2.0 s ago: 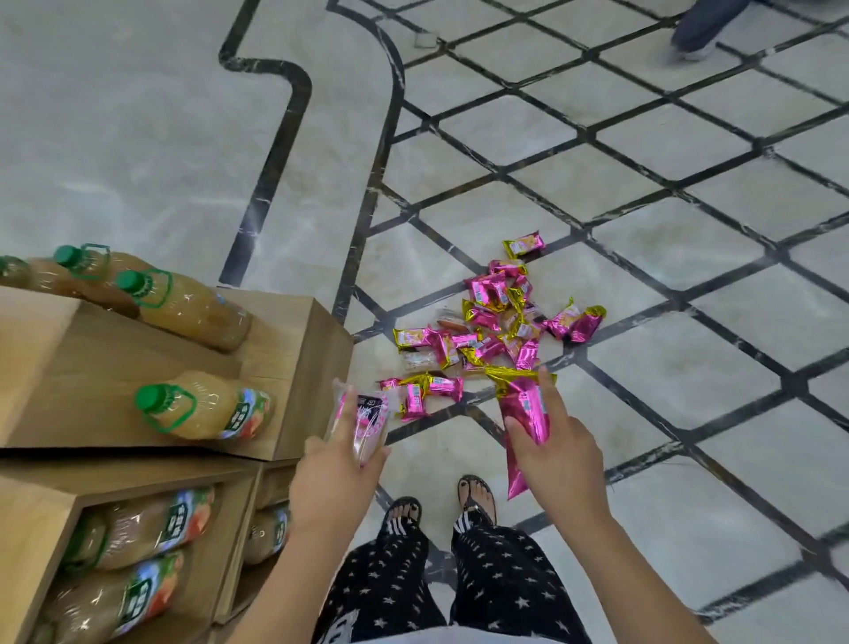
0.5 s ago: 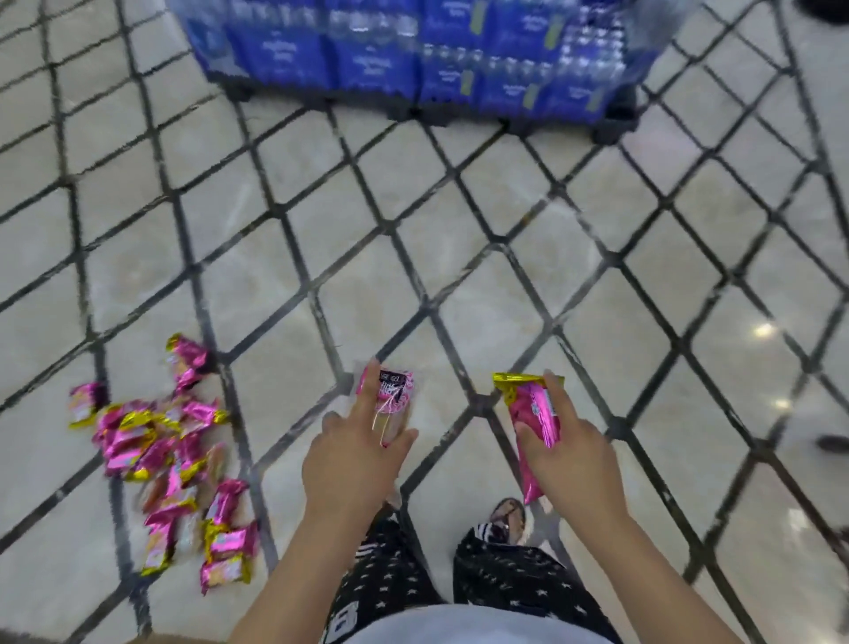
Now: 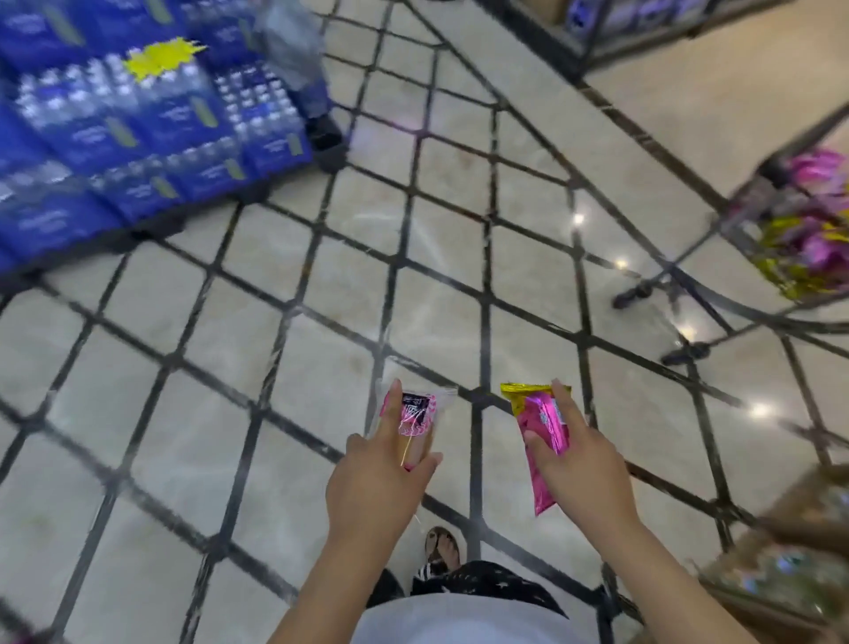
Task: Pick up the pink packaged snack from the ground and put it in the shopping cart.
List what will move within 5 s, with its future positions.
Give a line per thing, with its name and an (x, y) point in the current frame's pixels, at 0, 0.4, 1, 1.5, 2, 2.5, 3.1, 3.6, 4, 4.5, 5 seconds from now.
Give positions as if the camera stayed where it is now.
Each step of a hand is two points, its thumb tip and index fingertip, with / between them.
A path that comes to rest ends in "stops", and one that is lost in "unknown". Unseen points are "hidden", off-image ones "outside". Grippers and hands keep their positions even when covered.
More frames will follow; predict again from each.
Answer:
clear-wrapped cake snack: (414, 425) (563, 365) (667, 185) (770, 155) outside outside outside hidden hidden hidden hidden
pink and gold snack packet: (541, 430) (681, 437) (747, 282) outside outside outside outside hidden hidden hidden hidden
left hand: (439, 444)/(393, 376) (575, 392)/(563, 317) (675, 206)/(678, 149) (774, 171)/(777, 121) outside outside outside outside outside (830, 378)/outside (767, 478)/(787, 534)
right hand: (533, 426)/(557, 377) (677, 428)/(725, 402) (746, 272)/(804, 270) outside outside outside outside outside outside (794, 403)/(789, 466) (700, 477)/(660, 522)

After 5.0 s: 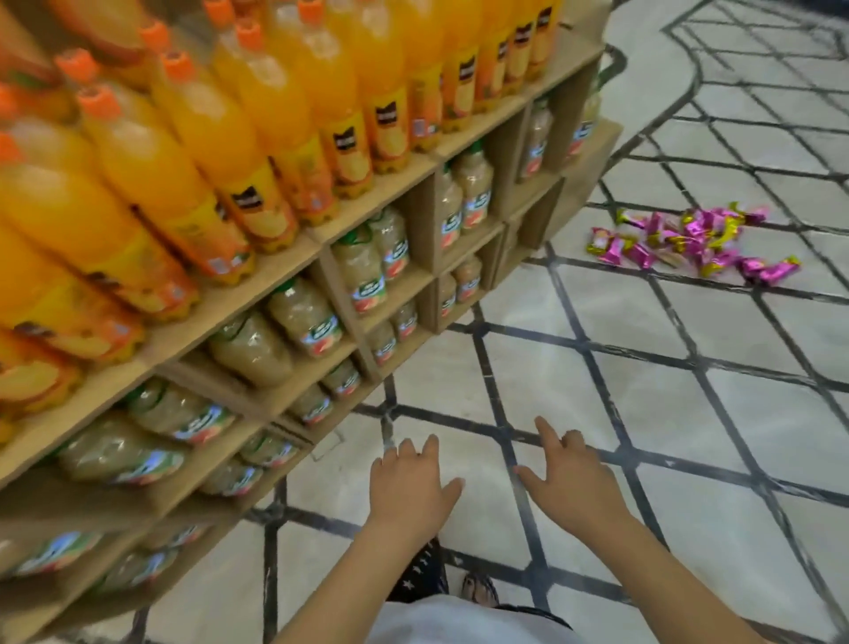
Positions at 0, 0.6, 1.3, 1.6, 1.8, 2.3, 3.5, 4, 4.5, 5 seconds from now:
pink and gold snack packet: (598, 242) (598, 242) (598, 242) (598, 242) (598, 242) (598, 242) (598, 242) (598, 239) (600, 230) (667, 136)
pink and gold snack packet: (614, 248) (614, 248) (614, 248) (614, 248) (614, 248) (614, 248) (614, 248) (619, 243) (635, 235) (706, 148)
left hand: (462, 471)/(431, 430) (468, 296)/(451, 253) (630, 178)/(613, 141) (642, 151)/(626, 125) (655, 128)/(645, 103) (680, 127)/(664, 107) (611, 222)/(599, 212) (615, 233)/(601, 224) (606, 229)/(606, 211) (678, 136)/(683, 118)
right hand: (515, 458)/(539, 411) (518, 331)/(559, 311) (679, 204)/(720, 202) (684, 170)/(722, 170) (694, 142)/(728, 145) (736, 143)/(764, 152) (610, 239)/(624, 237) (617, 242)/(637, 237) (634, 232)/(652, 227) (703, 145)/(728, 138)

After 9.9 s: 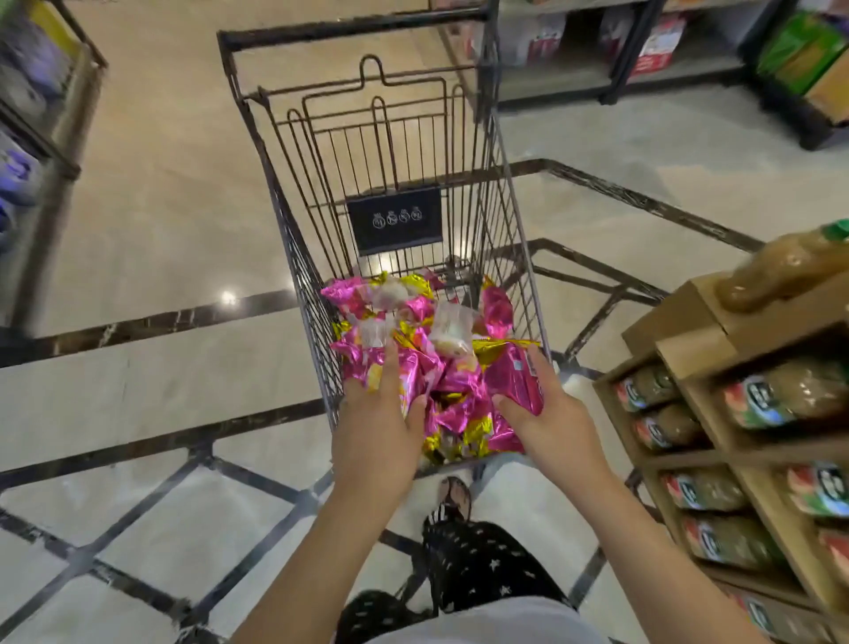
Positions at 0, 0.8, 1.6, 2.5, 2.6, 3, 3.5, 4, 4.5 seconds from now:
pink and gold snack packet: (397, 373) (378, 262) hidden hidden hidden hidden hidden hidden hidden
pink and gold snack packet: (513, 385) (449, 355) hidden hidden hidden hidden hidden hidden hidden
left hand: (422, 388)/(385, 330) (388, 276)/(388, 235) outside outside outside unknown
right hand: (496, 392)/(532, 340) (433, 344)/(490, 349) outside outside outside unknown

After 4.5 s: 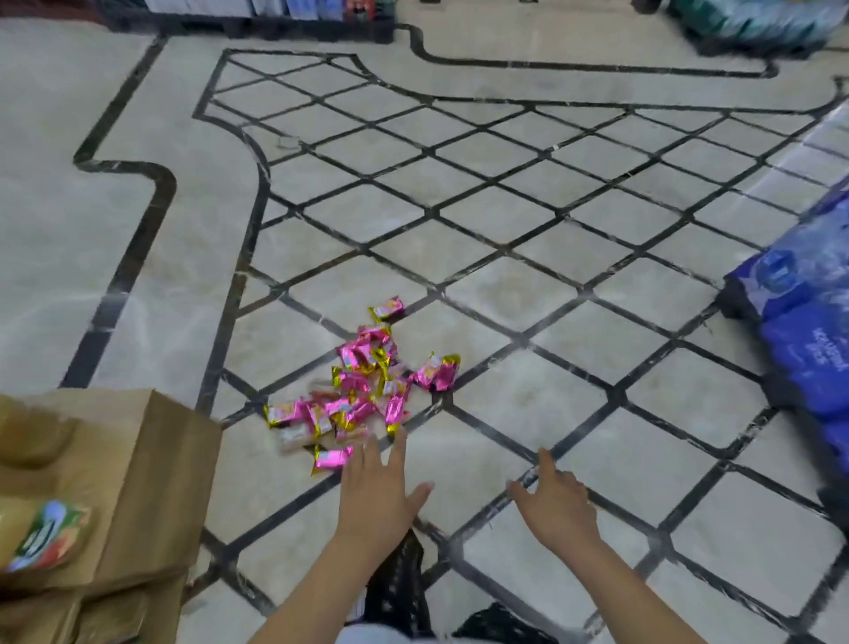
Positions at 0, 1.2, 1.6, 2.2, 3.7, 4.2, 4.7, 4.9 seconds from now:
pink and gold snack packet: (427, 372) (427, 372) (427, 372) (442, 337) (561, 362) outside outside outside
pink and gold snack packet: (447, 372) (447, 372) (447, 373) (483, 349) (607, 438) outside outside outside
left hand: (431, 476)/(398, 422) (439, 343)/(426, 326) (439, 369)/(427, 355) (448, 345)/(447, 320) (537, 379)/(589, 356) outside outside outside
right hand: (511, 475)/(546, 446) (453, 360)/(468, 342) (439, 375)/(459, 358) (477, 350)/(491, 334) (591, 427)/(665, 422) outside outside unknown

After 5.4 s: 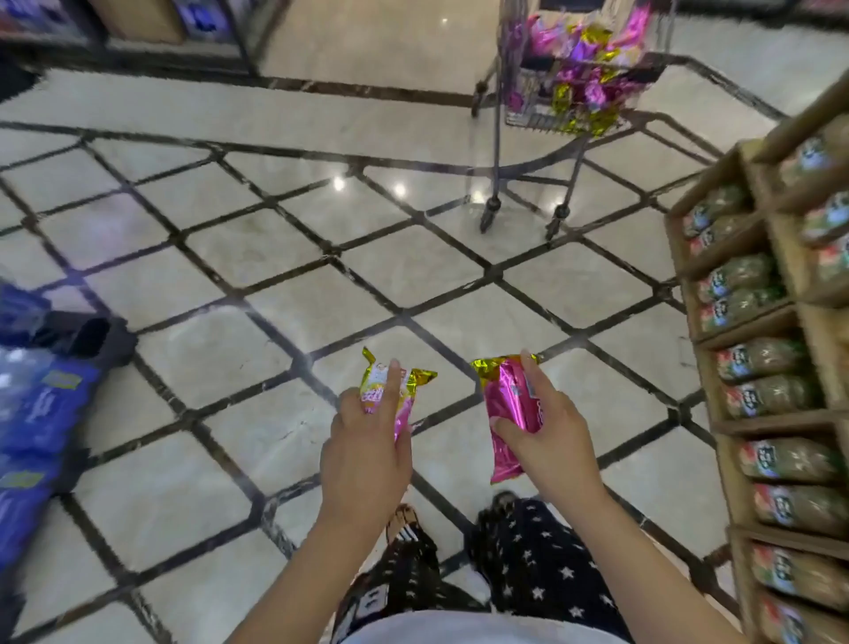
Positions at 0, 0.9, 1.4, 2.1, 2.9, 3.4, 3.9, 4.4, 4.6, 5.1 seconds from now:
pink and gold snack packet: (387, 393) (547, 90) outside outside hidden hidden hidden hidden hidden hidden
pink and gold snack packet: (509, 405) (636, 98) outside outside hidden hidden hidden hidden hidden hidden
left hand: (408, 421)/(390, 358) (560, 108)/(549, 61) outside outside outside (617, 35)/(644, 44) (625, 154)/(661, 173) (663, 251)/(698, 284) (732, 309)/(771, 353) (824, 523)/outside
right hand: (497, 415)/(530, 347) (623, 100)/(657, 56) outside outside (603, 1)/(635, 17) (613, 83)/(638, 114) (622, 167)/(635, 219) (652, 269)/(648, 323) (722, 321)/(699, 387) (751, 527)/(712, 593)

